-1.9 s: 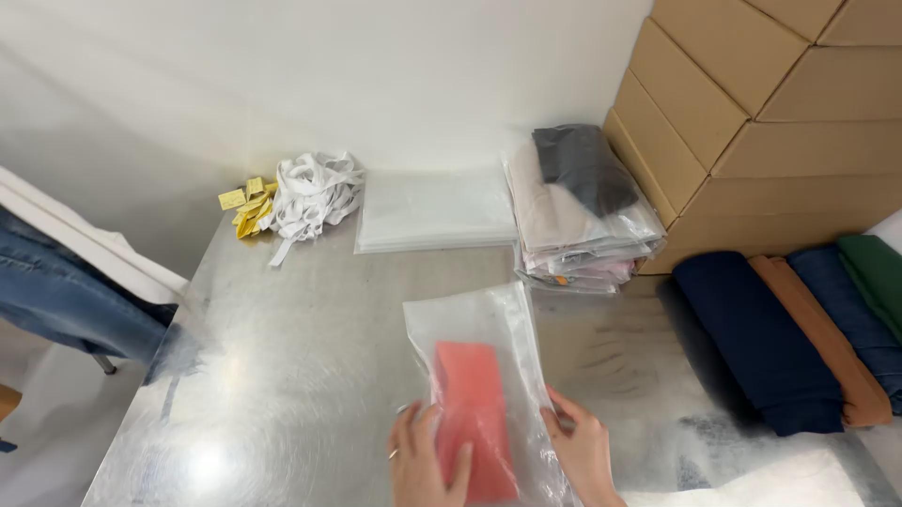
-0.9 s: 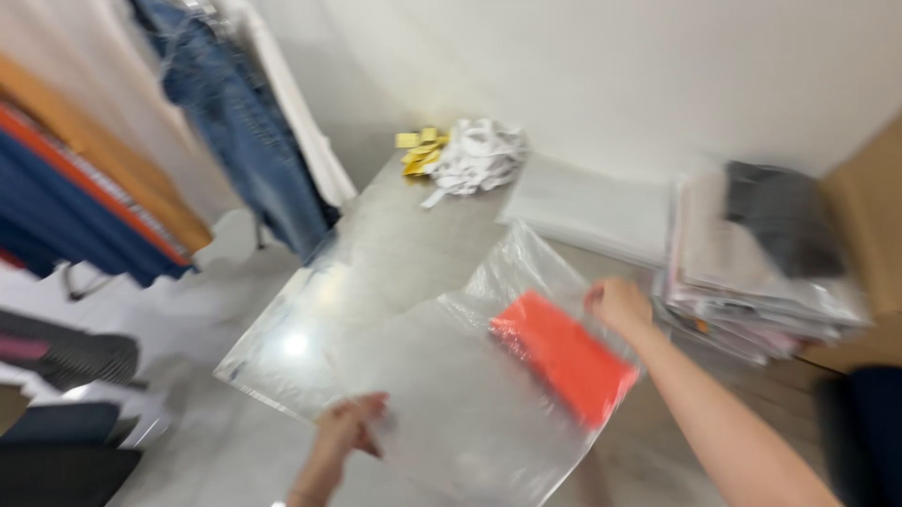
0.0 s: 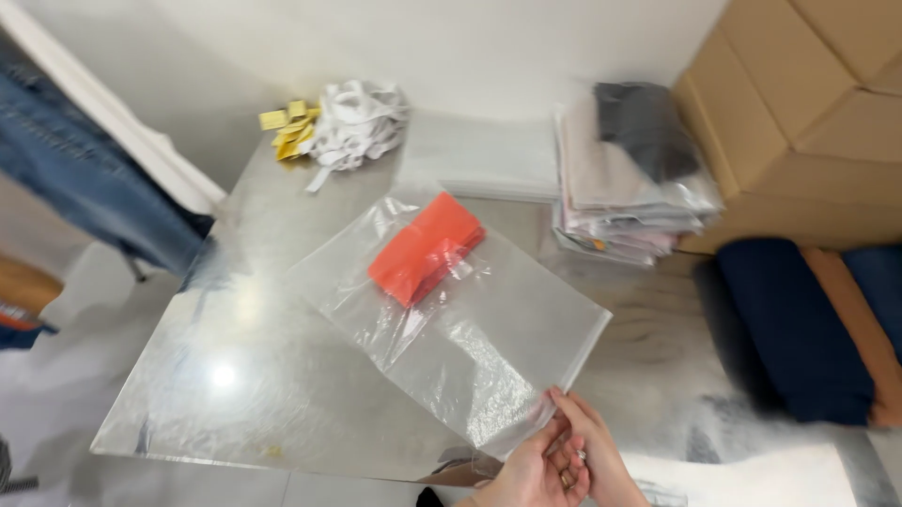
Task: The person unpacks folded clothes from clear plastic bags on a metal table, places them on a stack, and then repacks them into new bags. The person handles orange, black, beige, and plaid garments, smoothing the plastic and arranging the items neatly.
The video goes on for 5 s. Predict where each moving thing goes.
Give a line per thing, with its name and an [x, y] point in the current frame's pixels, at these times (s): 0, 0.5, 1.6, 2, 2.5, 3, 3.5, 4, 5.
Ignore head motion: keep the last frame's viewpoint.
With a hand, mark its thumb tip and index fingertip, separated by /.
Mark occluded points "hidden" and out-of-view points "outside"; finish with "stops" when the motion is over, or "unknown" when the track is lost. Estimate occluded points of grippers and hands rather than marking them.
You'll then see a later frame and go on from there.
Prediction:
clear plastic zip bag: [454, 321] [502, 326] [497, 356] [504, 349] [511, 355] [509, 341] [501, 355] [485, 354] [482, 378]
folded orange garment: [426, 249] [454, 269] [428, 321] [428, 321] [428, 321] [428, 321] [428, 321] [428, 321] [538, 385]
left hand: [562, 410]/[573, 430] [356, 301]/[339, 296] [643, 450]/[644, 441] [646, 432]/[639, 426] [530, 234]/[544, 239] [607, 374]/[599, 371] [588, 375]/[592, 370] [555, 329]/[554, 325] [405, 383]/[394, 347]
right hand: [553, 389]/[548, 404] [610, 400]/[605, 406] [618, 450]/[643, 444] [638, 441]/[666, 447] [644, 463]/[679, 481] [627, 467]/[626, 457] [619, 357]/[605, 358] [480, 339]/[476, 341] [548, 397]/[535, 375]

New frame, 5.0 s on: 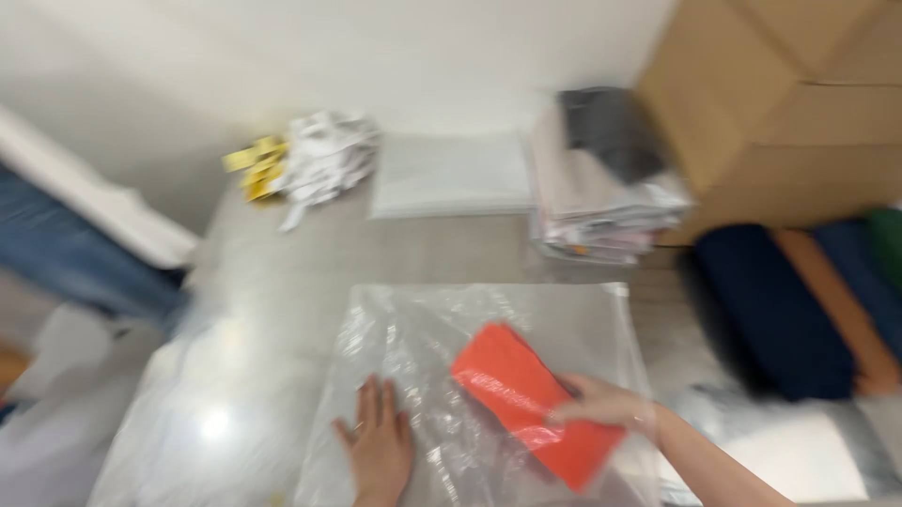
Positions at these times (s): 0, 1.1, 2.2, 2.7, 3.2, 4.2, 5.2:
clear plastic zip bag: [479, 401] [692, 278] [692, 278] [504, 386] [500, 391] [489, 343] [487, 336]
folded orange garment: [536, 404] [869, 297] [830, 270] [823, 253] stops
left hand: [402, 416]/[387, 380] [898, 253]/[867, 256] [853, 258]/[856, 244] [541, 461]/[525, 411] [550, 413]/[535, 374] [494, 315]/[486, 282] [444, 298]/[431, 270]
right hand: [546, 418]/[531, 393] outside [831, 307]/[873, 267] [629, 412]/[646, 425] [619, 373]/[636, 363] [538, 305]/[546, 277] [580, 297]/[597, 286]

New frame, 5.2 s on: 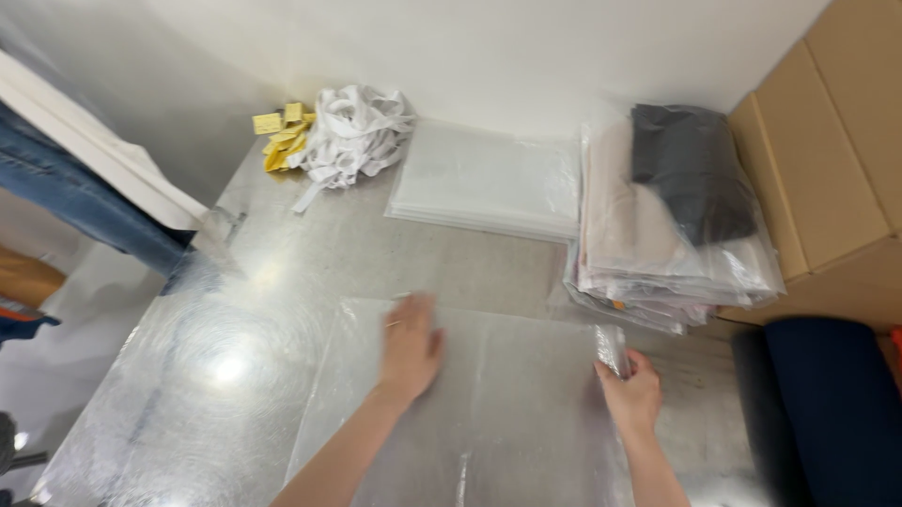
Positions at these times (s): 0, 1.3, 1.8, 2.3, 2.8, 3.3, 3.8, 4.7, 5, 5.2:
clear plastic zip bag: [465, 415] [427, 383] [416, 367] [396, 372] [409, 371] [430, 356] [421, 360] [433, 365] [427, 416] [416, 416]
left hand: [440, 333]/[431, 297] [450, 198]/[461, 202] [311, 375]/[249, 395] [260, 415]/[248, 436] [391, 328]/[383, 305] [462, 341]/[452, 320] [379, 355]/[366, 319] [356, 320]/[339, 303] [335, 459]/[306, 426] [332, 434]/[297, 422]
right hand: [600, 365]/[623, 354] [621, 424]/[617, 429] [594, 375]/[592, 387] [577, 387]/[580, 402] [544, 422]/[553, 424] [506, 385]/[517, 397] [428, 391]/[443, 360] [417, 506]/[408, 475] outside/[521, 502] [502, 464]/[533, 487]

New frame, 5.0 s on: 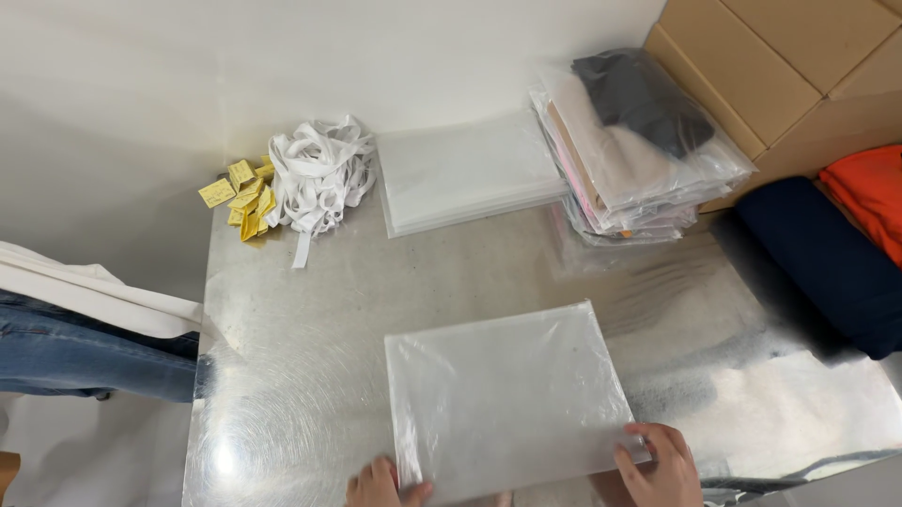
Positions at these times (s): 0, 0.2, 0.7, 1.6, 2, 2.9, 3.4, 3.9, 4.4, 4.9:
clear plastic zip bag: [507, 401] [499, 406] [495, 357] [456, 167] stops
clear plastic zip bag: [641, 127] [641, 127] [641, 127] [641, 127] [641, 127] [654, 117] [615, 231] [511, 380] [520, 364] [523, 296]
folded black garment: [644, 101] [644, 101] [644, 101] [644, 101] [644, 101] [650, 97] [622, 211] [527, 360] [538, 358] [535, 310]
beige garment in clear bag: [613, 146] [613, 146] [613, 146] [613, 146] [613, 146] [613, 146] [613, 146] [613, 146] [564, 188] [588, 158]
left hand: [433, 485]/[390, 470] [420, 464]/[380, 471] [393, 386]/[388, 394] [391, 188]/[373, 180] [416, 181]/[407, 156] [619, 154]/[612, 169] [569, 301]/[583, 306] unknown
right hand: [620, 448]/[623, 432] [597, 406]/[625, 414] [596, 344]/[600, 345] [497, 166]/[517, 133] [489, 158]/[502, 139] [685, 259]/[661, 257] [705, 252]/[643, 255] [575, 403]/[575, 361] [623, 188]/[634, 200] [653, 102]/[645, 96]

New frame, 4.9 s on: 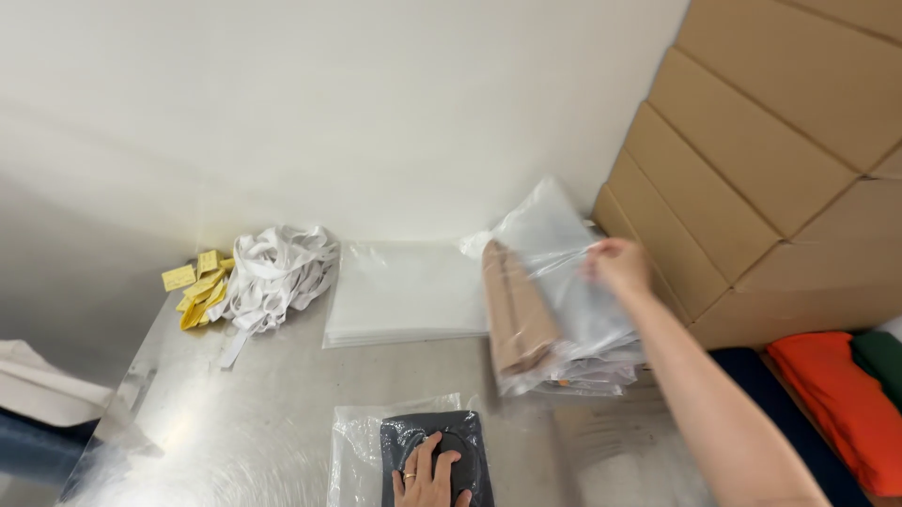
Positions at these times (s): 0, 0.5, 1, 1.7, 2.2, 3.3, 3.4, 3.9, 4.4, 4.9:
clear plastic zip bag: [409, 453] [409, 453] [409, 453] outside outside outside outside outside outside outside
folded black garment: [437, 458] [437, 458] [437, 458] outside outside outside outside outside outside outside
beige garment in clear bag: [538, 299] [574, 280] stops
left hand: [470, 500]/[458, 463] [516, 456]/[500, 424] outside/[462, 495] outside outside outside outside outside outside outside
right hand: [598, 259]/[590, 253] [586, 262]/[603, 241] [531, 459]/[528, 456] outside outside outside outside outside/[283, 505] outside outside

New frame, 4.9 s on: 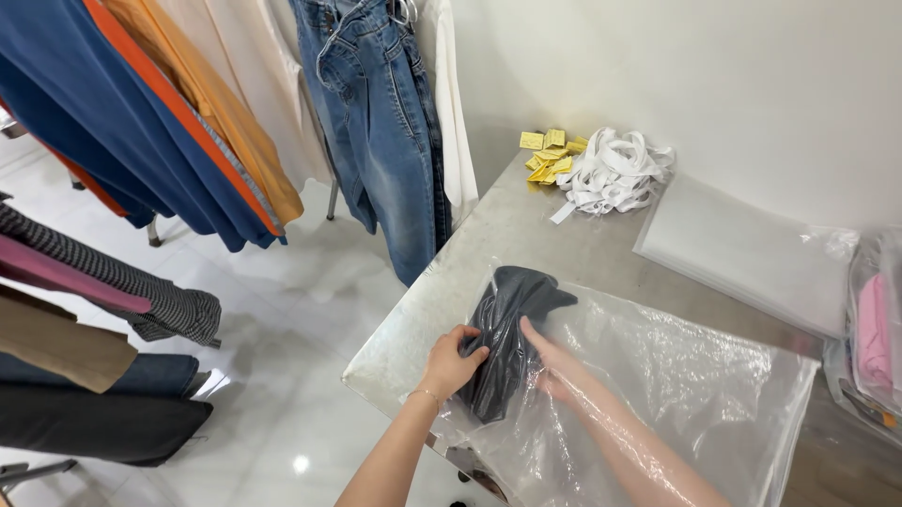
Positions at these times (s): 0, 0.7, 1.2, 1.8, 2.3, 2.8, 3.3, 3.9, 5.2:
clear plastic zip bag: [627, 394] [547, 407] [564, 356] stops
folded black garment: [507, 338] outside outside outside outside outside outside outside outside
left hand: [487, 352]/[480, 337] [444, 315]/[442, 315] outside outside outside outside outside outside/[894, 501] outside
right hand: [506, 307]/[518, 329] outside/[720, 501] outside outside outside outside outside outside/[850, 499] outside

